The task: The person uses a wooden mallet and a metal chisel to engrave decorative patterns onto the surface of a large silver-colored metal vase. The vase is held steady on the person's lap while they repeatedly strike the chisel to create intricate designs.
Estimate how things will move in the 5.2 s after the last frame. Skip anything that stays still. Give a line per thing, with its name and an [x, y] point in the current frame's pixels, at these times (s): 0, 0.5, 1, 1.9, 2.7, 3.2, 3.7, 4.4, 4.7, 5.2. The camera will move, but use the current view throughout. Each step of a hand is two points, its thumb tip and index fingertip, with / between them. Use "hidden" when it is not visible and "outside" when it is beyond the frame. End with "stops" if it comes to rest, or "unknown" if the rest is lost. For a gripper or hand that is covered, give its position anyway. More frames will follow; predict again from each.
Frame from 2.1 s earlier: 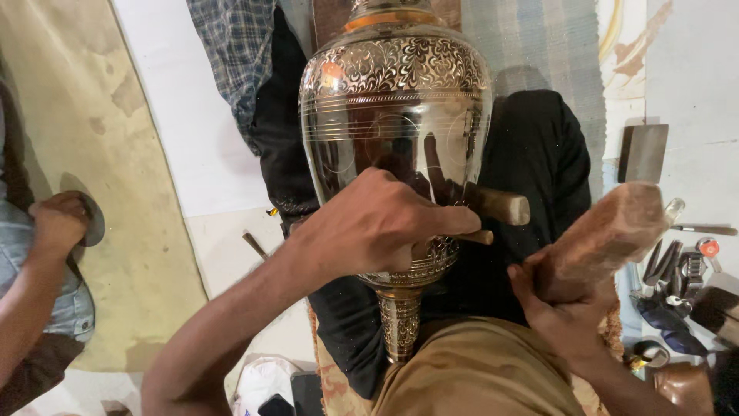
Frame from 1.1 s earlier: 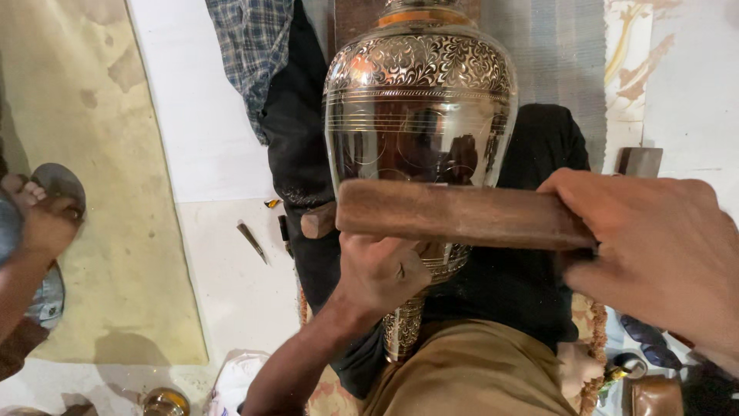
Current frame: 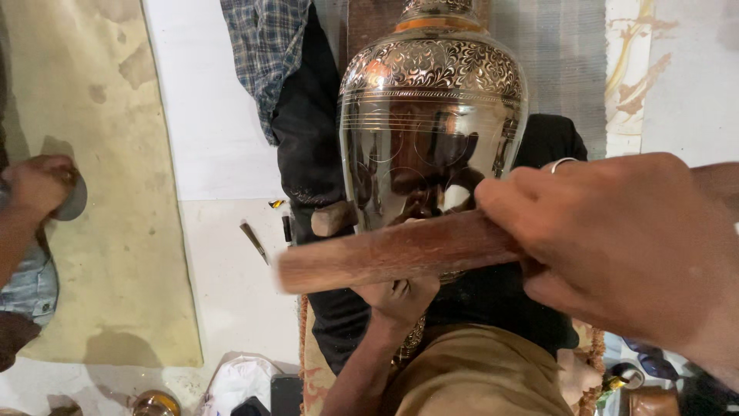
wooden mallet: [497, 235] [506, 227] [511, 236] [576, 296] [591, 280] [579, 237] [534, 223] [532, 238] [504, 224] [465, 187]
small metal chisel: hidden hidden hidden [489, 258] [487, 249] [477, 235] hidden hidden hidden [422, 232]
left hand: [407, 244]/[410, 231] [409, 248]/[419, 234] [416, 254]/[433, 237] [439, 244]/[503, 242] [437, 227]/[506, 233] [416, 243]/[466, 223] [403, 250]/[422, 233] [409, 252]/[401, 244] [392, 243]/[378, 231] [410, 225]/[411, 212]
right hand: [525, 260]/[507, 209] [536, 257]/[514, 197] [565, 265]/[555, 231] [520, 297]/[540, 300] [524, 291]/[541, 291] [575, 288]/[579, 250] [587, 270]/[576, 239] [498, 275]/[458, 209] [521, 264]/[508, 204] [477, 245]/[490, 205]

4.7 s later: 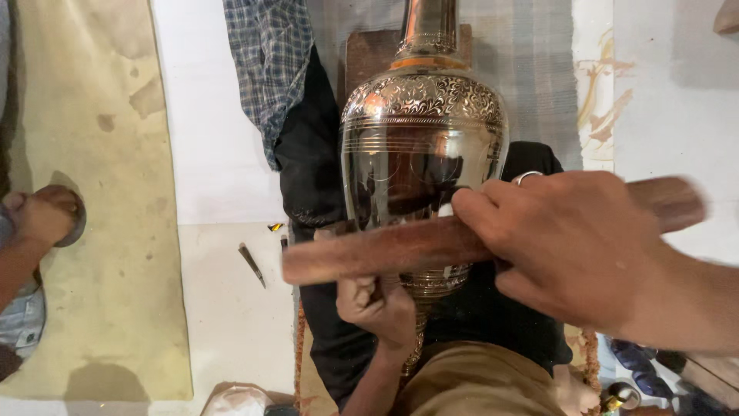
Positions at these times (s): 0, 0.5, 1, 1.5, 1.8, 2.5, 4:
wooden mallet: [491, 233] [455, 203] [521, 231] [485, 234] [494, 209] [567, 283] [582, 274]
small metal chisel: hidden [417, 243] [426, 245] [434, 246] [439, 247] [477, 262] [474, 250]
left hand: [389, 256]/[376, 245] [406, 237]/[407, 225] [404, 255]/[408, 244] [410, 252]/[425, 230] [418, 266]/[434, 242] [430, 252]/[473, 249] [422, 247]/[477, 234]
right hand: [508, 269]/[494, 216] [468, 256]/[478, 220] [517, 267]/[497, 218] [522, 260]/[512, 221] [538, 274]/[535, 232] [504, 296]/[515, 290] [523, 293]/[535, 281]

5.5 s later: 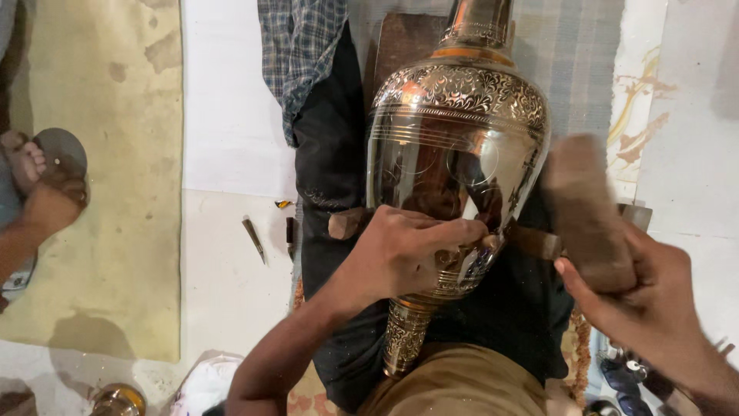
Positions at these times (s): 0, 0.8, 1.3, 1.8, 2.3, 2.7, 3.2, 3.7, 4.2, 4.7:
wooden mallet: [591, 225] [480, 220] [462, 213] [455, 231] [506, 201] [524, 254] [530, 276] [552, 330] [590, 316] [540, 232]
small metal chisel: [483, 240] hidden hidden hidden [429, 218] [494, 229] [498, 252] [502, 274] [500, 261] [454, 241]
left hand: [434, 247]/[480, 222] [410, 262]/[418, 257] [409, 249]/[408, 231] [420, 249]/[425, 228] [439, 232]/[445, 219] [444, 246]/[496, 213] [448, 237]/[512, 238] [476, 247]/[522, 266] [448, 239]/[512, 250] [430, 244]/[457, 220]
right hand: [573, 290]/[578, 254] [561, 269]/[557, 235] [555, 261]/[540, 227] [522, 264]/[511, 219] [499, 270]/[508, 244] [485, 300]/[498, 284] [523, 305]/[543, 294] [495, 306]/[508, 303] [526, 312]/[543, 306] [574, 285]/[572, 246]

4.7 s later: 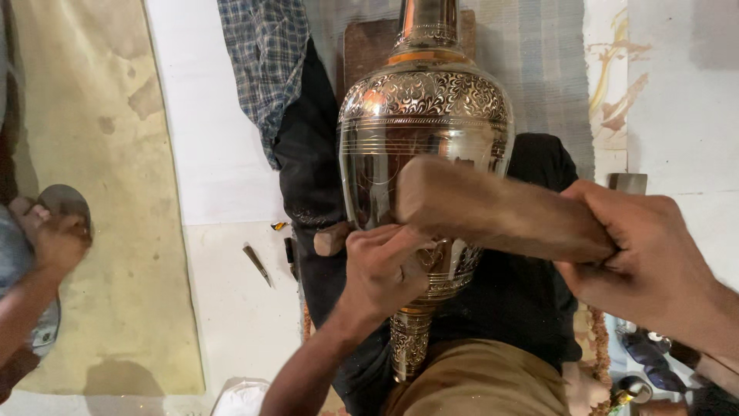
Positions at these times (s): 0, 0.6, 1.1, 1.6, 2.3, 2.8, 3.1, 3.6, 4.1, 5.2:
wooden mallet: [520, 220] [476, 201] [501, 230] [555, 277] [520, 256] [544, 298] [581, 274] [505, 203] [469, 204] [610, 271]
small metal chisel: [430, 243] [434, 231] [450, 228] [469, 223] [484, 247] [484, 256] [483, 243] [433, 224] [416, 239] [473, 244]
left hand: [408, 249]/[428, 222] [404, 247]/[425, 216] [418, 252]/[441, 229] [429, 231]/[481, 209] [435, 221]/[503, 235] [449, 229]/[499, 245] [430, 228]/[496, 233] [409, 231]/[430, 204] [400, 243]/[405, 210] [423, 234]/[492, 231]
right hand: [560, 269]/[552, 229] [511, 254]/[509, 225] [547, 269]/[546, 235] [513, 304]/[529, 289] [489, 298]/[510, 284] [489, 303]/[507, 299] [511, 300]/[531, 288] [586, 265]/[571, 220] [559, 256]/[530, 207] [530, 293]/[543, 284]

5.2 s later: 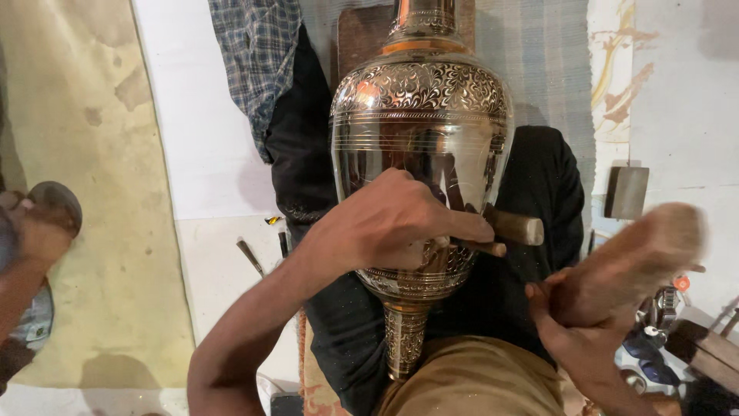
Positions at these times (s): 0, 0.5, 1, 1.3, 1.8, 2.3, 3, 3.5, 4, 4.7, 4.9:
wooden mallet: [618, 272] [542, 204] [489, 213] [459, 218] [488, 205] [602, 273] [551, 241] [619, 193] [481, 202] [459, 219] [497, 226]
small metal chisel: [479, 245] [460, 217] [445, 225] [437, 229] [424, 236] [472, 254] [445, 223] [450, 230] [405, 244] [429, 248] [436, 250]
left hand: [426, 233]/[499, 233] [410, 234]/[439, 216] [392, 243]/[398, 249] [389, 246]/[397, 249] [404, 237]/[423, 224] [410, 243]/[480, 243] [403, 233]/[440, 205] [404, 237]/[441, 210] [390, 243]/[399, 225] [399, 246]/[415, 237] [403, 248]/[419, 239]
right hand: [534, 292]/[548, 283] [565, 265]/[576, 232] [558, 245]/[539, 192] [527, 253]/[497, 187] [578, 269]/[557, 222] [532, 295]/[545, 266] [506, 291]/[525, 267] [573, 280]/[577, 241] [572, 257]/[556, 219] [515, 255]/[491, 191] [562, 272]/[541, 221]

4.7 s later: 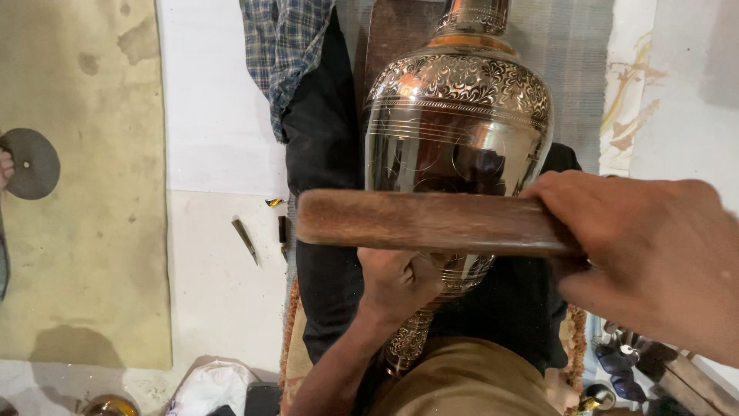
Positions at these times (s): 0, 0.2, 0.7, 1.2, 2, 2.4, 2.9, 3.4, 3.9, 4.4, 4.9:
wooden mallet: [491, 225] [512, 236] [544, 271] [569, 302] [525, 198] [470, 197] [456, 208] [492, 230] [504, 235] [562, 264] [543, 302]
small metal chisel: [454, 251] [461, 253] [481, 259] [486, 242] [449, 229] [426, 242] [417, 252] [440, 253] [463, 255] [486, 256] [489, 271]
left hand: [419, 246]/[438, 239] [422, 248]/[441, 241] [436, 250]/[508, 256] [445, 238]/[497, 233] [409, 237]/[440, 218] [407, 245]/[425, 227] [412, 239]/[407, 236] [406, 258]/[420, 249] [414, 257]/[432, 246] [437, 261]/[481, 248] [443, 255]/[499, 255]
right hand: [545, 265]/[526, 202] [573, 284]/[556, 235] [544, 301]/[566, 289] [511, 310]/[525, 304] [563, 259]/[569, 218] [573, 256]/[562, 217] [564, 258]/[546, 223] [545, 272]/[528, 220] [574, 279]/[554, 231] [567, 320]/[578, 288] [507, 321]/[529, 307]

